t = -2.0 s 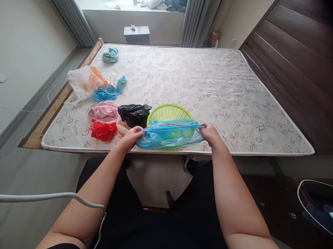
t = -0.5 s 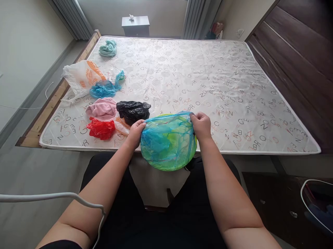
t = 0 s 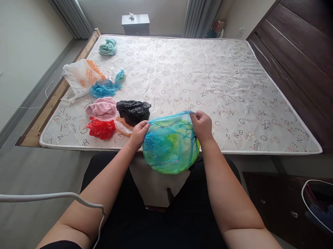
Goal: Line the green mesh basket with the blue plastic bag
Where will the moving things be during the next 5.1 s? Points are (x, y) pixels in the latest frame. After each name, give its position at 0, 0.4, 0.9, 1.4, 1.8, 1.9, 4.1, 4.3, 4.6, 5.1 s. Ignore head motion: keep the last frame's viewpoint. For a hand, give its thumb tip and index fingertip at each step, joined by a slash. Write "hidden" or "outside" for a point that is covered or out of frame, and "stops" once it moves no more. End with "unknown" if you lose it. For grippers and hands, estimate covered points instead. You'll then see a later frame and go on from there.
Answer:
green mesh basket: (171, 145) (173, 145) (172, 144) (170, 143) (170, 141) (169, 141) (175, 129) (176, 130) (175, 129) (174, 137)
blue plastic bag: (170, 142) (173, 142) (171, 142) (169, 140) (170, 139) (169, 138) (175, 128) (175, 128) (175, 128) (173, 136)
left hand: (151, 123)/(152, 126) (155, 126)/(156, 128) (156, 127)/(153, 125) (151, 122)/(148, 123) (152, 126)/(152, 121) (153, 128)/(153, 122) (151, 125)/(148, 121) (151, 125)/(148, 121) (151, 127)/(149, 123) (149, 138)/(150, 130)
right hand: (190, 113)/(195, 122) (193, 109)/(196, 118) (191, 109)/(195, 120) (187, 111)/(189, 116) (192, 110)/(195, 111) (192, 110)/(196, 110) unknown

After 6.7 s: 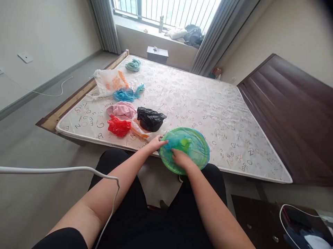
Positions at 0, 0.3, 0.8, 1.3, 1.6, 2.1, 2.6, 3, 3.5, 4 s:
green mesh basket: (184, 150) (186, 143) (184, 142) (182, 142) (181, 143) (179, 140) (179, 140) (181, 141) (185, 155) (180, 141)
blue plastic bag: (184, 149) (185, 142) (183, 141) (182, 140) (180, 141) (180, 138) (180, 138) (181, 140) (185, 153) (179, 140)
left hand: (169, 142)/(165, 138) (163, 135)/(163, 138) (163, 146)/(162, 145) (164, 148)/(162, 147) (162, 142)/(161, 143) (159, 141)/(158, 141) (161, 151)/(162, 149) (166, 147)/(164, 137) (166, 154)/(170, 145) (165, 149)/(165, 138)
right hand: (173, 155)/(169, 153) (193, 150)/(189, 148) unknown

